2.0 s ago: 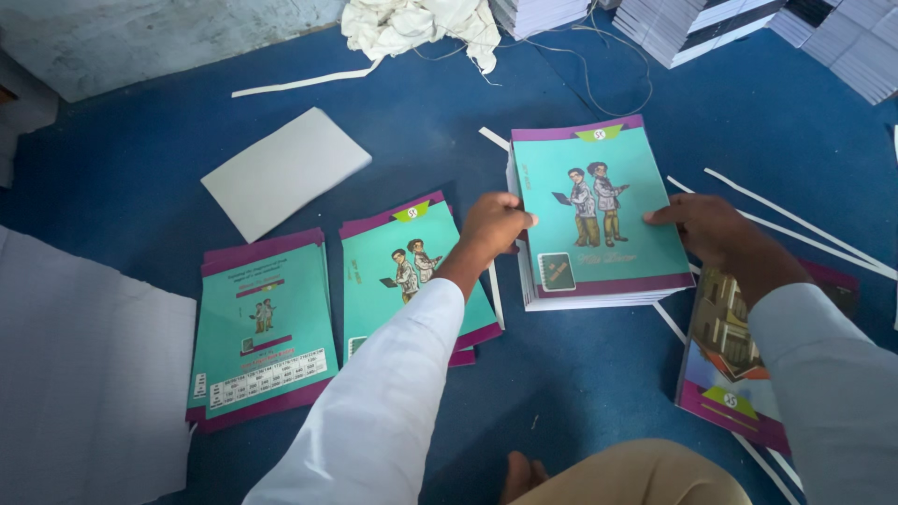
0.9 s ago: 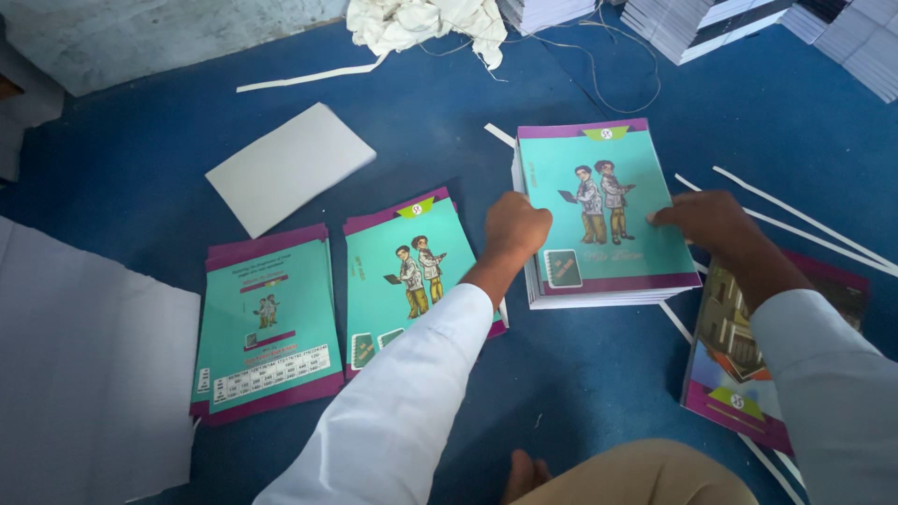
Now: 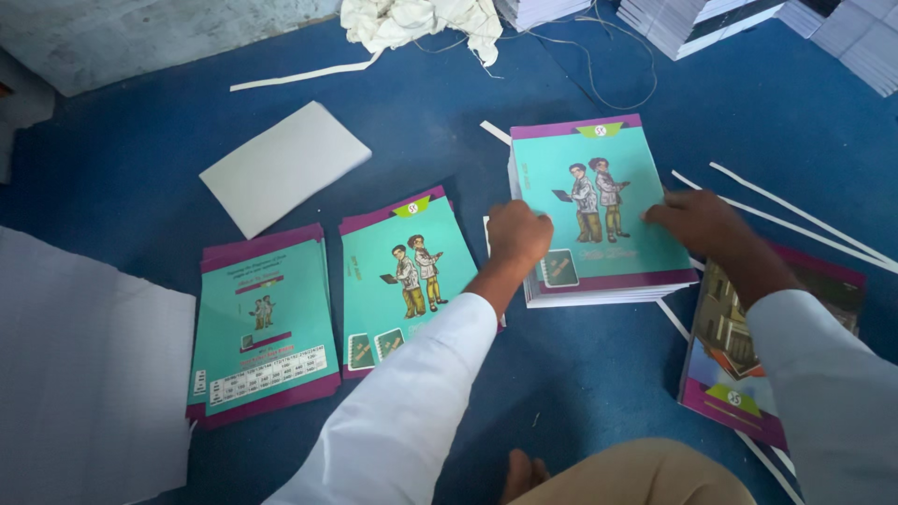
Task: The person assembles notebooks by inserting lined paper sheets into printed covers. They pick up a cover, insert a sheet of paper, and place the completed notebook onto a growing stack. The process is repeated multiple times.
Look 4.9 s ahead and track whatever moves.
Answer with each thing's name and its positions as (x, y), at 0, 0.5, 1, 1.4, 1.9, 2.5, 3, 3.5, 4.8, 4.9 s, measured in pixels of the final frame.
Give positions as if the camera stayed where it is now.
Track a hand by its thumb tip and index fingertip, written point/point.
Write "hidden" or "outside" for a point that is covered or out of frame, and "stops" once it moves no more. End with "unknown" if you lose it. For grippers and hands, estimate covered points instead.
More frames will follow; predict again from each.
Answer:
pile of teal front covers: (413, 275) (413, 275) (413, 275) (413, 275) (413, 275) (431, 273) (434, 273) (430, 276) (436, 270) (436, 268)
pile of teal back covers: (264, 324) (264, 324) (264, 324) (264, 324) (264, 324) (279, 314) (282, 313) (284, 310) stops
single teal front cover: (417, 271) (417, 271) (417, 271) (417, 271) (417, 271) (437, 269) (438, 269) (432, 274) (437, 268) (437, 266)
left hand: (544, 216)/(530, 221) (549, 215)/(534, 228) (499, 191)/(498, 231) (405, 230)/(414, 240) (348, 302)/(343, 288) (371, 355)/(361, 330) (378, 378)/(377, 338) (387, 385)/(384, 344) (394, 370)/(392, 334) (380, 358)/(380, 329)
right hand: (647, 216)/(658, 224) (645, 215)/(649, 215) (665, 179)/(676, 187) (592, 174)/(603, 154) (473, 267)/(481, 241) (466, 343)/(463, 303) (459, 369)/(451, 322) (452, 371)/(445, 325) (459, 356)/(448, 311) (456, 345)/(448, 304)

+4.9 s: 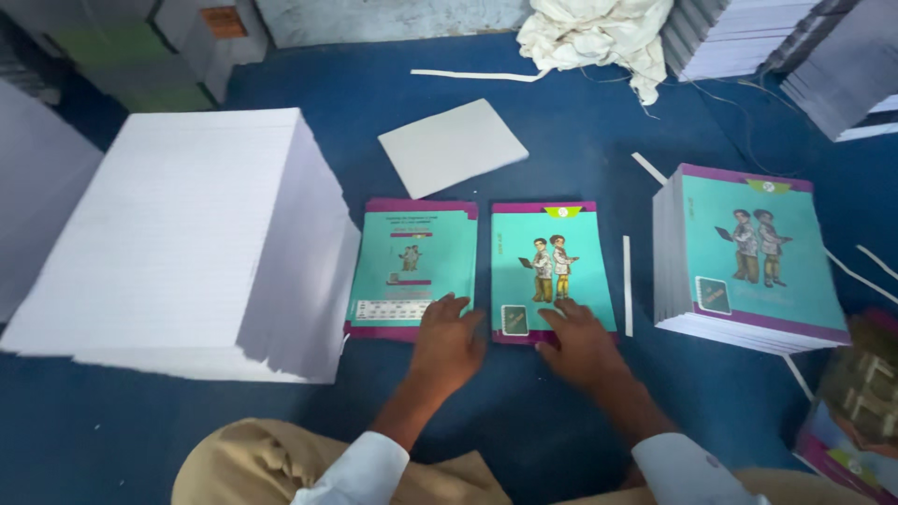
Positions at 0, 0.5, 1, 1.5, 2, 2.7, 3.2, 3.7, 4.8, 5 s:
left hand: (476, 338)/(482, 312) (439, 282)/(437, 259) (293, 190)/(236, 163) (281, 202)/(242, 185) (279, 206)/(235, 183) (271, 193)/(220, 183) (269, 192)/(224, 201) (263, 188)/(225, 192) (251, 175)/(229, 178) (249, 173)/(226, 176)
right hand: (542, 348)/(543, 310) (533, 339)/(531, 309) (528, 336)/(526, 307) (523, 340)/(522, 310) stops

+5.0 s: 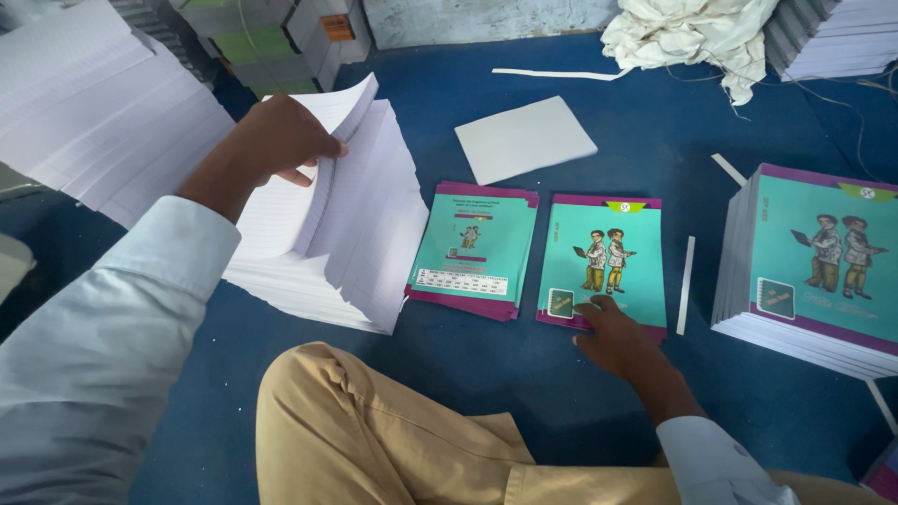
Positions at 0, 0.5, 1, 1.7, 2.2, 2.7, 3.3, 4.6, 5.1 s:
bunch of lined paper sheets: (283, 185) (299, 184) (299, 184) (299, 184) (306, 188) (309, 188) (316, 184) (316, 186) (297, 169)
left hand: (342, 152)/(324, 154) (368, 168)/(322, 164) (349, 153)/(330, 148) (354, 103)/(378, 82) (352, 110)/(378, 99) (349, 112)/(375, 102) (338, 99)/(359, 92) (361, 85)/(379, 75) (324, 45)/(332, 38)
right hand: (576, 339)/(579, 306) (574, 338)/(577, 305) (575, 340)/(577, 307) (572, 349)/(575, 313) (574, 355)/(576, 318) (575, 356)/(579, 319) (580, 348)/(584, 315) (352, 170)/(369, 180) (366, 169)/(386, 151)

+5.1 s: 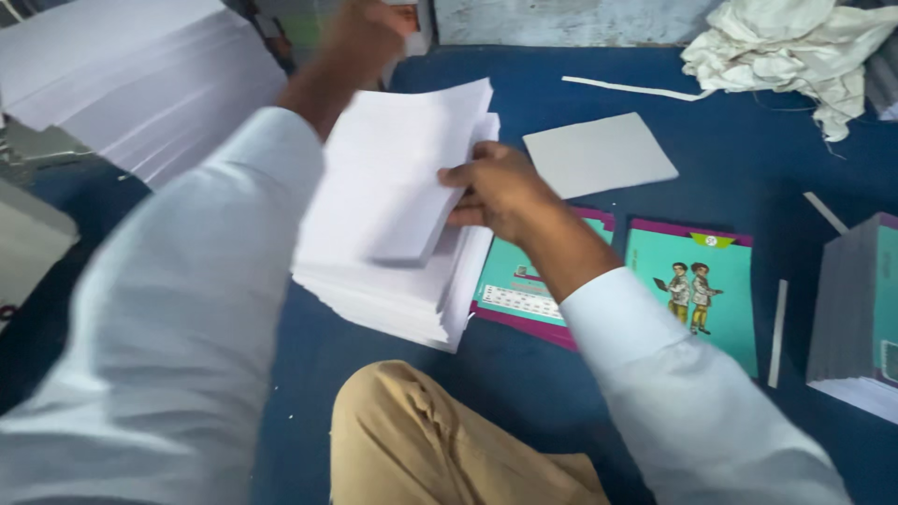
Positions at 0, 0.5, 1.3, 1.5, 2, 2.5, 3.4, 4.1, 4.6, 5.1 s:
bunch of lined paper sheets: (393, 175) (443, 80) (471, 148) (494, 169) (663, 262) (646, 296) (622, 330) (625, 332) (625, 320) (614, 328)
left hand: (401, 37)/(409, 31) (235, 25)/(244, 45) (400, 149)/(400, 161) (426, 160)/(446, 176) (599, 259)/(585, 236) (579, 302)/(569, 298) (566, 345)/(561, 337) (569, 351)/(563, 338) (560, 323)/(564, 325) (576, 339)/(562, 329)
right hand: (442, 175)/(457, 155) (524, 95)/(519, 77) (545, 160)/(539, 135) (570, 189)/(567, 154) (732, 284)/(730, 246) (703, 322)/(711, 299) (670, 347)/(678, 327) (665, 345)/(687, 330) (665, 340)/(678, 315) (657, 343)/(667, 317)

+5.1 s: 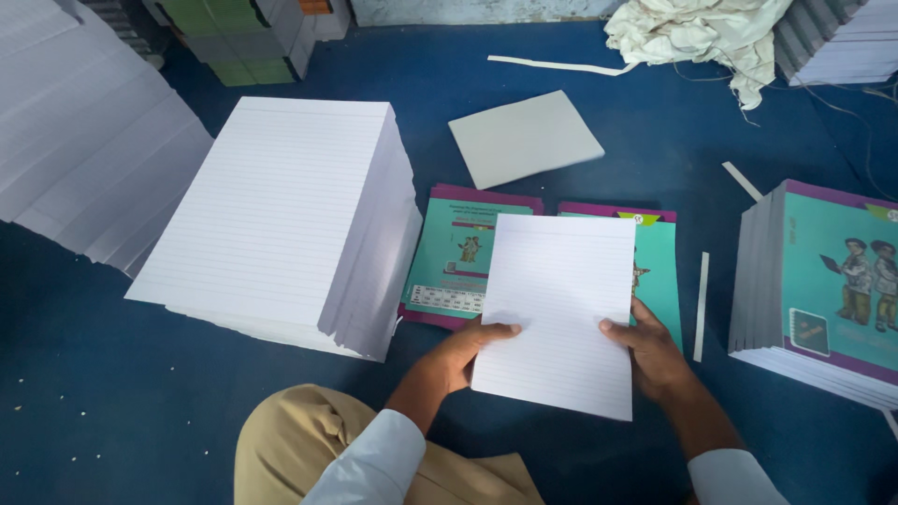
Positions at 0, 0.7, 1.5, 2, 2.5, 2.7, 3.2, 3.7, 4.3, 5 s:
bunch of lined paper sheets: (557, 311) (561, 315) (525, 275) (519, 267) (518, 263) (517, 264) (525, 265) (558, 289) (536, 357) (534, 358)
single teal front cover: (654, 274) (654, 274) (654, 274) (654, 274) (617, 285) (617, 284) (643, 258) (613, 240) (573, 287) (569, 289)
left hand: (518, 328)/(510, 316) (525, 338)/(509, 318) (497, 309)/(484, 290) (490, 303)/(483, 284) (492, 301)/(483, 281) (490, 301)/(484, 280) (495, 305)/(491, 283) (524, 320)/(518, 298) (538, 330)/(534, 313) (499, 300)/(528, 306)
right hand: (597, 323)/(608, 294) (597, 327)/(609, 299) (615, 318)/(621, 289) (592, 352)/(600, 320) (598, 345)/(598, 341) (609, 331)/(607, 333) (657, 298)/(656, 295) (656, 290)/(655, 277) (567, 347)/(565, 338) (563, 350)/(562, 345)

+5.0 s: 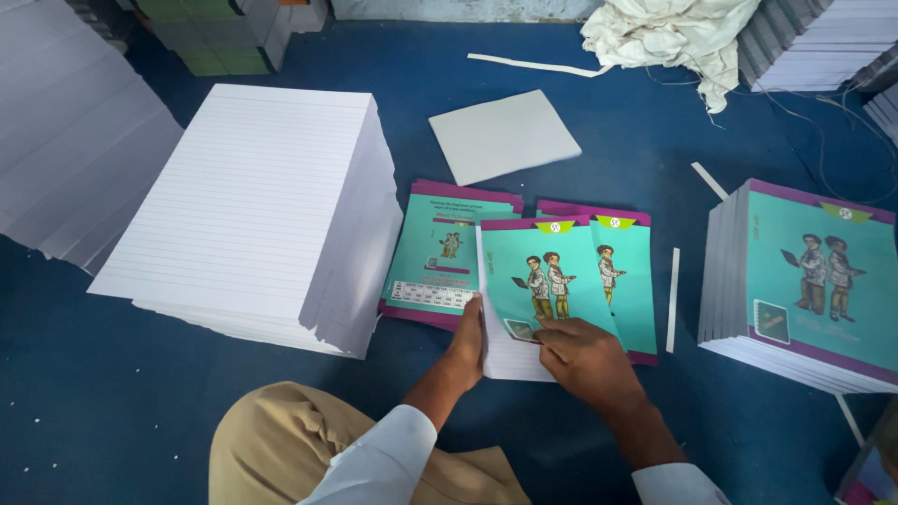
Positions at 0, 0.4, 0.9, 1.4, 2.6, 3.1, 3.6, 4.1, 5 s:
bunch of lined paper sheets: (512, 353) (510, 359) (508, 368) (487, 338) (489, 354) (493, 369) (562, 381) (584, 398) (582, 359)
single teal front cover: (549, 283) (543, 287) (544, 291) (545, 295) (546, 297) (548, 297) (557, 291) (570, 299) (608, 271)
left hand: (478, 297)/(506, 303) (480, 301)/(500, 308) (480, 301)/(501, 308) (480, 300)/(505, 307) (481, 297)/(509, 307) (521, 326)/(519, 309) (520, 322)/(517, 298) (526, 326)/(526, 298) (501, 346)/(480, 290)
right hand: (541, 345)/(541, 340) (536, 350)/(535, 342) (531, 371)/(531, 353) (528, 385)/(525, 355) (532, 394)/(528, 368) (529, 373)/(538, 365) (612, 304)/(612, 320) (612, 311)/(614, 305) (646, 292)/(648, 282)

